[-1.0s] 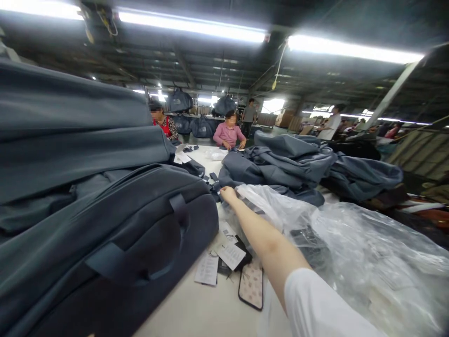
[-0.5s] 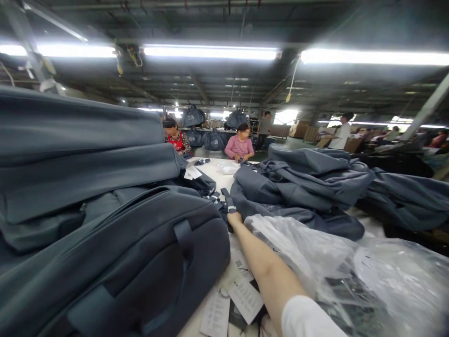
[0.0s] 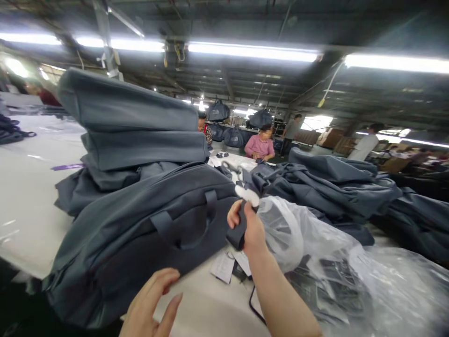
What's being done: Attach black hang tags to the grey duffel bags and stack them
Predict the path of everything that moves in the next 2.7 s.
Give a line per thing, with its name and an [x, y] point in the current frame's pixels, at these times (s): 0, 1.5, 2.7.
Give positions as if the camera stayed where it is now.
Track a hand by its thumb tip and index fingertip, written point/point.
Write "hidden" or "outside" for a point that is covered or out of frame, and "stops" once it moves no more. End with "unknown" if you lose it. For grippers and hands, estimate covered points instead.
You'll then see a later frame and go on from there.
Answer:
grey duffel bag: [151, 239] [151, 239] [190, 229]
folded grey strap: [239, 227] outside hidden
left hand: [176, 298]/[178, 279] [143, 326]/outside [106, 333]/[121, 300]
right hand: [247, 202]/[236, 213] outside [78, 281]/[94, 271]

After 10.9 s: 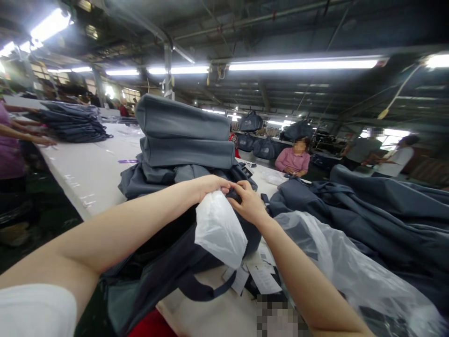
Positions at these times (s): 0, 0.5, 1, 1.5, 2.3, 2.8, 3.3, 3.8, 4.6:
grey duffel bag: [182, 257] [187, 250] [190, 251] [201, 228] [192, 234] [192, 234] [192, 234] [186, 212] [190, 219]
small white plastic wrapper: [220, 229] [197, 233] [207, 231] [153, 243] [153, 335] [191, 336] [173, 306] [187, 206] [214, 291]
black and white hang tag set: [263, 280] [263, 280] [263, 280] [263, 280] [263, 280] [263, 280] [258, 283] [264, 295] [227, 280]
left hand: [232, 189]/[234, 190] [219, 195]/[224, 195] [232, 195]/[232, 192] [188, 194]/[189, 187] [160, 310]/[162, 298] outside/[206, 309] [174, 288]/[178, 292] [189, 203]/[186, 206] [229, 293]/[231, 280]
right hand: [227, 199]/[228, 183] [223, 199]/[223, 195] [228, 201]/[227, 197] [247, 189]/[244, 187] [212, 244]/[211, 239] [186, 334]/outside [255, 297]/[254, 272] [288, 291]/[277, 286] [243, 302]/[241, 296]

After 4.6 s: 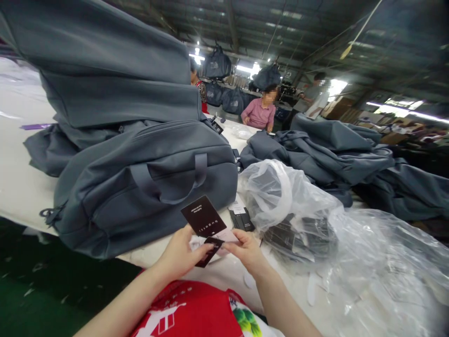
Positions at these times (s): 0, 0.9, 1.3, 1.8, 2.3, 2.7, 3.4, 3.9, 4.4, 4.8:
small white plastic wrapper: [194, 243] [187, 255] [194, 244] [189, 240] [197, 243] [175, 258] [187, 241] [173, 252] [143, 269] [21, 249]
black and white hang tag set: [207, 229] [205, 258] [207, 249] [210, 242] [208, 245] [205, 247] [200, 251] [186, 264] [152, 278] [45, 239]
left hand: [209, 241]/[210, 230] [208, 250]/[202, 249] [205, 242]/[203, 242] [199, 236]/[195, 232] [193, 241]/[198, 238] [195, 230]/[198, 221] [192, 241]/[188, 218] [185, 243]/[184, 225] [165, 245]/[170, 247] [56, 190]/[76, 203]
right hand: [222, 244]/[220, 239] [220, 236]/[220, 245] [209, 252]/[206, 248] [215, 249]/[204, 239] [212, 252]/[202, 240] [208, 251]/[202, 248] [195, 256]/[195, 259] [194, 234]/[196, 240] [172, 216]/[174, 219] [145, 191]/[147, 184]

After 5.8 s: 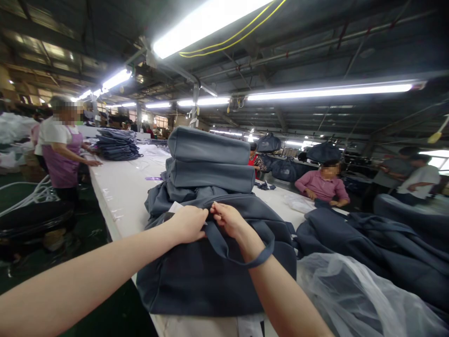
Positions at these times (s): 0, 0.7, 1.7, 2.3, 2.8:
small white plastic wrapper: hidden [185, 234] [192, 237] [184, 247] [181, 235]
black and white hang tag set: [175, 208] [193, 243] [205, 252] [203, 254] [216, 246]
left hand: [206, 231]/[206, 221] [207, 212]/[203, 214] [199, 215]/[200, 221] [193, 225]/[202, 224] [194, 213]/[200, 216]
right hand: [214, 202]/[212, 210] [221, 234]/[214, 237] [176, 306]/[187, 255] [217, 248]/[209, 249] [219, 241]/[219, 246]

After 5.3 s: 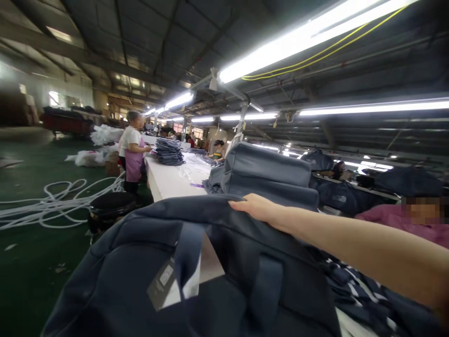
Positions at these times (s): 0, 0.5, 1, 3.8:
grey duffel bag: [193, 276] [197, 224] [199, 197] hidden
black and white hang tag set: [184, 273] [200, 227] [208, 203] hidden

